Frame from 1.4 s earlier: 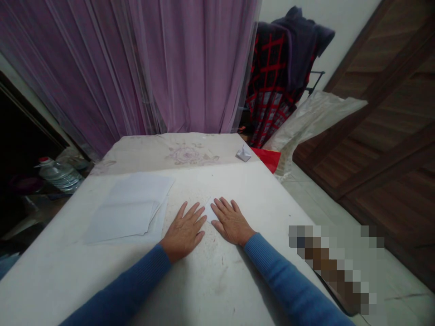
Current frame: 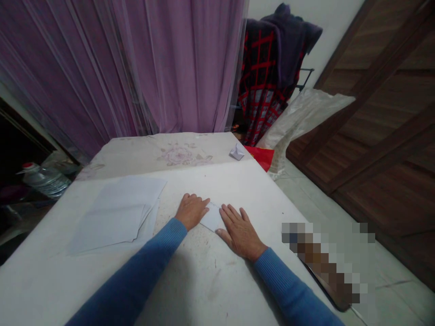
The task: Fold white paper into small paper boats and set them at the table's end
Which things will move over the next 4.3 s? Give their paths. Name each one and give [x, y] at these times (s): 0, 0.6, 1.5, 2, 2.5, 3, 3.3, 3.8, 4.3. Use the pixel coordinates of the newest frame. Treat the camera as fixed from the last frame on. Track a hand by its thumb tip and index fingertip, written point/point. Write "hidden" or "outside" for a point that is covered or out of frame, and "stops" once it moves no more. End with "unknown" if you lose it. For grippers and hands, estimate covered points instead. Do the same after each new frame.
left hand: [207, 208]/[209, 202] [209, 209]/[209, 202] [216, 219]/[209, 202] [217, 223]/[212, 203] [215, 223]/[218, 209] [217, 242]/[218, 221] [215, 252]/[218, 231] [212, 242]/[215, 235] [199, 225]/[202, 224]
right hand: [218, 231]/[219, 211] [217, 250]/[209, 228] [220, 240]/[217, 218] [220, 240]/[217, 219] [222, 237]/[217, 220] [223, 235]/[217, 221] [223, 235]/[218, 222] [220, 209]/[220, 207] [223, 221]/[222, 225]

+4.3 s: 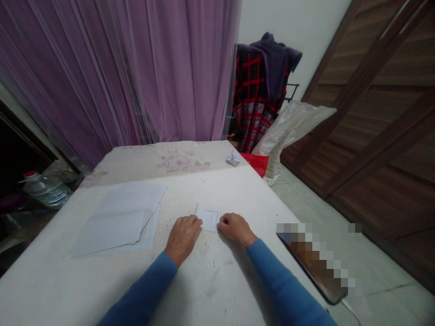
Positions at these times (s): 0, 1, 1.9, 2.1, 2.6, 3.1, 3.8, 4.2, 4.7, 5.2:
left hand: [199, 227]/[201, 226] [205, 223]/[202, 207] [206, 226]/[210, 216] [206, 237]/[207, 220] [197, 227]/[203, 224] [197, 224]/[201, 223] [195, 220]/[193, 223] stops
right hand: [221, 223]/[220, 227] [223, 211]/[217, 202] [221, 217]/[222, 212] [218, 231]/[216, 218] [222, 227]/[216, 223] [220, 220]/[216, 216] [222, 214]/[221, 216] stops

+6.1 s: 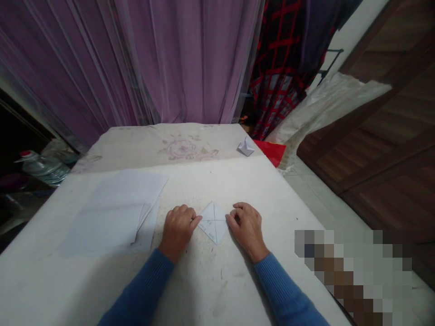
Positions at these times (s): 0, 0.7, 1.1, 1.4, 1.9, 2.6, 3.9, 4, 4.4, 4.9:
folded white paper: [213, 222] [213, 222] [214, 218] [215, 219] [215, 220] [212, 222] [216, 222] [217, 222] [218, 210] [231, 217]
left hand: [199, 216]/[194, 221] [195, 214]/[190, 220] [218, 235]/[222, 220] [221, 242]/[223, 221] [219, 240]/[223, 220] [197, 238]/[201, 220] [202, 215]/[202, 207] [206, 213]/[206, 209] [209, 205]/[207, 208] [217, 224]/[204, 205]
right hand: [230, 215]/[230, 220] [230, 215]/[230, 220] [230, 214]/[230, 220] [231, 214]/[231, 216] [231, 221]/[225, 211] [226, 234]/[226, 215] [236, 229]/[232, 225] [234, 229]/[232, 225] [234, 235]/[235, 221] [237, 220]/[229, 213]

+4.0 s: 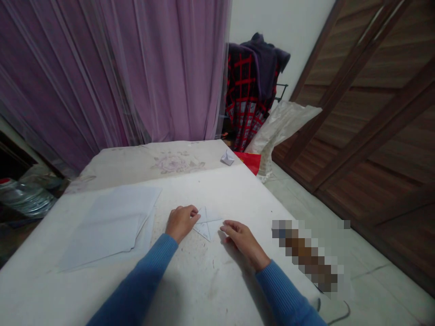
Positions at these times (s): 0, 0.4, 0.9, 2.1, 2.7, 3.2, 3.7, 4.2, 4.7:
folded white paper: [207, 223] [207, 210] [217, 214] [213, 227] [214, 227] [214, 227] [214, 228] [212, 228] [216, 225]
left hand: [197, 216]/[197, 213] [200, 207]/[198, 211] [207, 223]/[195, 209] [203, 230]/[201, 234] [205, 227]/[199, 232] [204, 227]/[198, 231] [202, 228]/[196, 232] [195, 229]/[196, 232] [212, 245]/[218, 230]
right hand: [221, 226]/[221, 224] [221, 228]/[223, 219] [223, 216]/[216, 211] [225, 233]/[224, 235] [227, 232]/[228, 236] stops

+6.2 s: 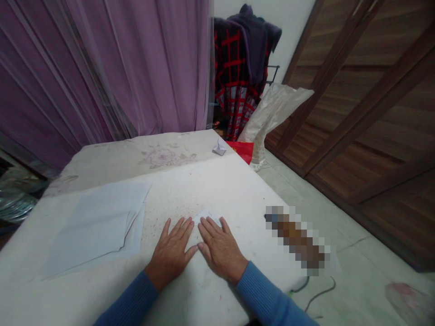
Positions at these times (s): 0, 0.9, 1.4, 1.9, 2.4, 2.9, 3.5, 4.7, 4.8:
folded white paper: [203, 220] [210, 222] [208, 208] [201, 213] [199, 204] [203, 205] [203, 209] [209, 203] [208, 206]
left hand: [196, 246]/[196, 225] [206, 229]/[208, 216] [200, 214]/[202, 214] [199, 208]/[199, 216] [199, 209]/[199, 208] [203, 214]/[204, 204] [203, 214]/[203, 204] [204, 206]/[207, 193] [201, 205]/[208, 195]
right hand: [201, 244]/[197, 225] [226, 241]/[226, 219] [229, 239]/[229, 219] [211, 211]/[209, 213] [212, 204]/[208, 203] [205, 208]/[201, 202] [204, 209]/[201, 203] [211, 204]/[205, 204] [213, 205]/[205, 204]

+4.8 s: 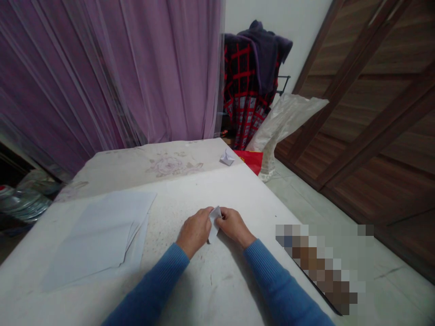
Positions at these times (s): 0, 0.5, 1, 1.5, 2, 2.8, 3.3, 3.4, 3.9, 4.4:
folded white paper: [214, 221] [214, 219] [212, 227] [207, 229] [205, 229] [208, 233] [206, 236] [206, 235] [205, 230] [206, 235]
left hand: [207, 220]/[214, 209] [209, 218]/[208, 220] [212, 229]/[210, 218] [206, 222]/[203, 230] [199, 225]/[196, 220] [202, 234]/[209, 223] [200, 238]/[209, 224] [201, 239]/[210, 225] [199, 254]/[211, 237] [201, 249]/[209, 229]
right hand: [220, 220]/[211, 219] [219, 221]/[214, 222] [218, 217]/[215, 220] [212, 223]/[216, 229] [215, 226]/[212, 220] [211, 245]/[210, 226] [213, 262]/[205, 239] [214, 264]/[205, 241] [215, 270]/[205, 246] [215, 268]/[205, 246]

